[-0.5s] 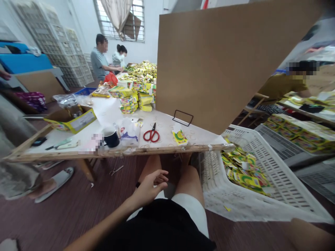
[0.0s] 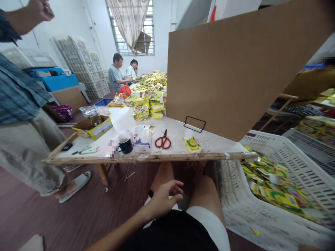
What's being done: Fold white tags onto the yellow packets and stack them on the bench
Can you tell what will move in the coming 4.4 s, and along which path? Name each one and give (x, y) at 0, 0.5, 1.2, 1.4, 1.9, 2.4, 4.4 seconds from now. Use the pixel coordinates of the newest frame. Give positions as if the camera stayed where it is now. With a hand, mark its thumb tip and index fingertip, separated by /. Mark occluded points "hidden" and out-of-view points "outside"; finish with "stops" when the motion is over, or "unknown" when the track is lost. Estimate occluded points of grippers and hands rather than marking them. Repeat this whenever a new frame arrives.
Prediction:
yellow packet with white tag: (192, 144) (192, 144) (190, 141) (186, 141) (166, 176) (165, 182) (161, 178)
left hand: (183, 198)/(184, 187) (180, 196)/(183, 184) (177, 191)/(179, 181) (172, 180)/(173, 172) (169, 178)/(171, 174) (164, 172)/(172, 183) unknown

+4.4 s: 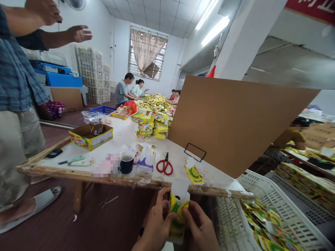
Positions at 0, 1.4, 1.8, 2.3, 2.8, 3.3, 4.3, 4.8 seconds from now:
yellow packet with white tag: (178, 216) (188, 228) (186, 229) (183, 225) hidden hidden hidden hidden
yellow packet with white tag: (194, 174) (194, 174) (194, 174) (194, 174) (194, 174) (193, 170) (178, 219) (184, 224)
right hand: (184, 211)/(183, 204) (192, 220)/(189, 205) (188, 221)/(188, 204) (186, 214)/(184, 213) (250, 192)/(252, 190) (197, 172)/(200, 174) (184, 217)/(183, 201) (184, 221)/(186, 215)

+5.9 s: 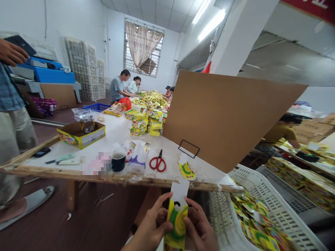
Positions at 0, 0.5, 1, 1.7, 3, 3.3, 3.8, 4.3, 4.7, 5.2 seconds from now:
yellow packet with white tag: (177, 220) (176, 224) (172, 222) (179, 232) hidden hidden hidden hidden hidden hidden
yellow packet with white tag: (186, 169) (186, 169) (186, 169) (186, 169) (176, 178) (168, 205) (174, 219) (175, 231) (173, 217) (181, 225)

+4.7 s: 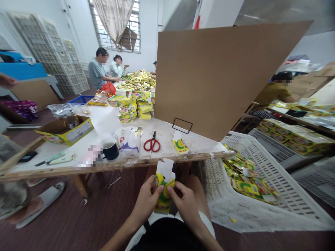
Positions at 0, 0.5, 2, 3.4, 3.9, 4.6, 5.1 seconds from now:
yellow packet with white tag: (164, 190) (170, 196) (165, 198) hidden hidden hidden hidden
yellow packet with white tag: (180, 144) (180, 144) (180, 144) (179, 142) (171, 159) (162, 199) (161, 193)
left hand: (165, 186)/(164, 179) (169, 197)/(164, 177) (167, 204)/(166, 179) (159, 187)/(160, 178) (158, 180)/(159, 174) (165, 188)/(167, 196) (163, 184)/(167, 189)
right hand: (168, 187)/(166, 190) (176, 190)/(175, 175) (169, 190)/(169, 179) (184, 144)/(186, 142) (175, 158)/(176, 158) (169, 193)/(168, 184) (170, 187)/(173, 175)

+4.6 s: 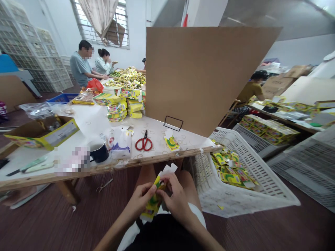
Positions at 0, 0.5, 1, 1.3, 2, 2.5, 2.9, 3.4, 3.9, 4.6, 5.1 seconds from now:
yellow packet with white tag: (155, 197) (154, 192) (161, 187) (164, 191) (164, 198) (161, 193) (161, 195) (162, 196) (167, 200) hidden hidden
small stack of flat yellow packets: (171, 142) (171, 142) (171, 142) (171, 142) (171, 142) (171, 142) (171, 142) (171, 142) (171, 142) (169, 140) (150, 172)
left hand: (157, 186)/(160, 194) (155, 183)/(159, 187) (157, 186)/(150, 171) (160, 192)/(157, 173) (161, 196)/(159, 176) (161, 193)/(160, 174) (160, 194)/(158, 175) (162, 195)/(160, 175) (166, 195)/(163, 177) (159, 189)/(159, 179) (148, 169)/(146, 160)
right hand: (161, 191)/(160, 182) (162, 185)/(165, 172) (166, 181)/(167, 177) (169, 184)/(167, 171) (172, 179)/(166, 175) (166, 185)/(165, 173) (164, 184)/(164, 175) (164, 188)/(164, 176) (168, 184)/(166, 178) (170, 135)/(171, 134) (156, 174)/(155, 171)

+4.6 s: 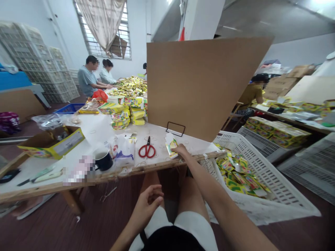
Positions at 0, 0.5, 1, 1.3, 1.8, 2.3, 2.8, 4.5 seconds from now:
small stack of flat yellow packets: (172, 147) (153, 181) (139, 176) (141, 183) (155, 187) (171, 147) (169, 148) (175, 152)
thin rubber band: hidden (157, 181) (189, 176) (188, 159) hidden hidden hidden hidden
yellow packet with white tag: hidden hidden hidden hidden hidden hidden (170, 146) (165, 216)
left hand: (163, 198)/(163, 188) (152, 177)/(149, 169) (137, 175)/(132, 169) (141, 182)/(135, 175) (152, 185)/(145, 176) (153, 186)/(151, 180) (161, 191)/(161, 187) (165, 199)/(171, 202)
right hand: (172, 142)/(173, 140) (159, 183)/(159, 179) (190, 181)/(191, 187) (190, 157)/(188, 157) (157, 178)/(157, 178) (174, 144)/(176, 142) (170, 145)/(173, 142) (169, 196)/(172, 198)

